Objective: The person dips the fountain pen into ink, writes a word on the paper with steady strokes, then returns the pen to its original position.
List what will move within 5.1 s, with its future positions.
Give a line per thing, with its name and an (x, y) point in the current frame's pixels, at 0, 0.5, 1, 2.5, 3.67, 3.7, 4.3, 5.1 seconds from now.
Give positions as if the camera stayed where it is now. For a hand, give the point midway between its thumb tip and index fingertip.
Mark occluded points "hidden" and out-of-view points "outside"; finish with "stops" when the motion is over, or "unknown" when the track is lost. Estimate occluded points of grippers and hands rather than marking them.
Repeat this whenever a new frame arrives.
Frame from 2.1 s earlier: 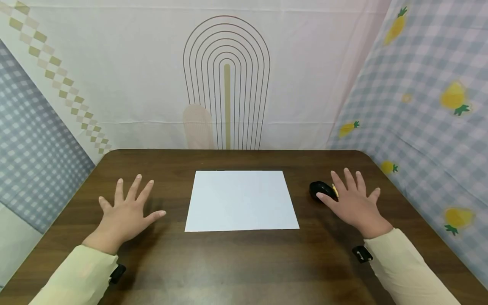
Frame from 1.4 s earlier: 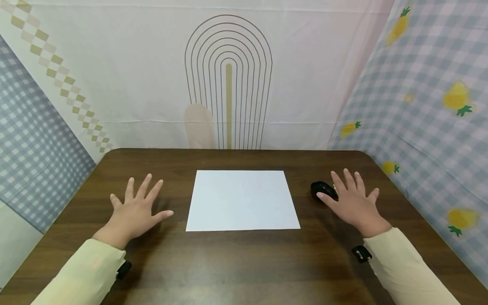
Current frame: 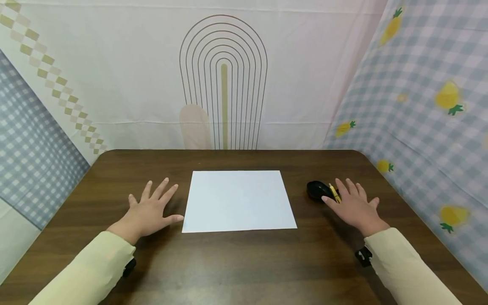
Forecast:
right hand: (331, 188) (335, 188) (338, 191) (343, 201) (343, 207) stops

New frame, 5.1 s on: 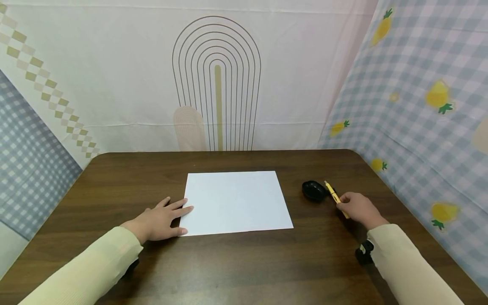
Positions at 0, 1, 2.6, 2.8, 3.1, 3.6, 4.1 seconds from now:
yellow fountain pen: (336, 199) (333, 193) (329, 194) (330, 194) (331, 192) (334, 190) (334, 188)
right hand: (340, 205) (338, 198) (333, 197) (332, 196) (332, 193) (335, 190) (335, 188)

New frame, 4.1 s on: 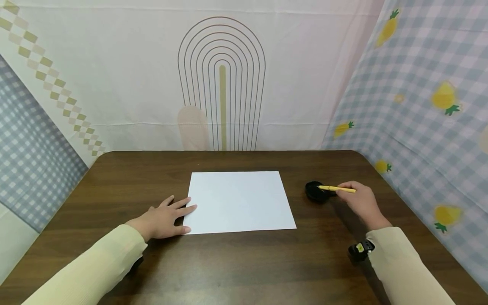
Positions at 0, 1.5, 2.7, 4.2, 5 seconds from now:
yellow fountain pen: (337, 189) (320, 178) (295, 173) (271, 174) (260, 176)
right hand: (338, 189) (321, 178) (295, 174) (273, 174) (263, 175)

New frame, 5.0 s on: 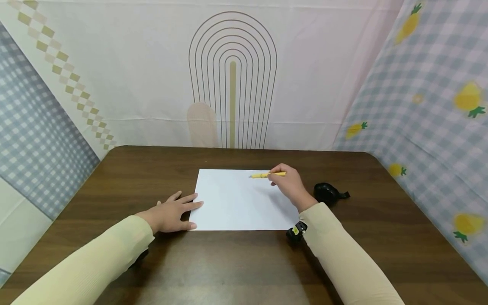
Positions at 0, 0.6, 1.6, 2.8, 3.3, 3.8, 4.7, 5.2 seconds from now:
yellow fountain pen: (268, 175) (260, 175) (248, 178) stops
right hand: (270, 175) (262, 175) (250, 177) stops

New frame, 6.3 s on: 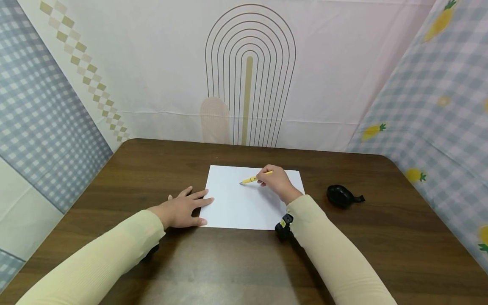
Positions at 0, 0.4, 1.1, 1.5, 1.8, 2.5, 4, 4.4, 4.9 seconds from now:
yellow fountain pen: (256, 178) (255, 178) (254, 178) (256, 177) (258, 178) (263, 178) (280, 179) (284, 179) (288, 179)
right hand: (259, 176) (258, 176) (257, 178) (259, 178) (262, 178) (267, 177) (283, 178) (288, 178) (292, 178)

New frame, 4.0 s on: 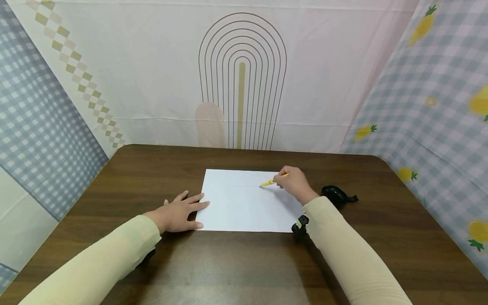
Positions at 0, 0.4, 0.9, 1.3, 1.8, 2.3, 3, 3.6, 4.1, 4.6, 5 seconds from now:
yellow fountain pen: (274, 180) (278, 181) (283, 181) (285, 181) (285, 180) (283, 177) (276, 173) (272, 173) (268, 173) stops
right hand: (278, 179) (282, 179) (286, 180) (289, 180) (289, 178) (286, 176) (279, 172) (275, 171) (271, 171) (269, 171) (267, 171)

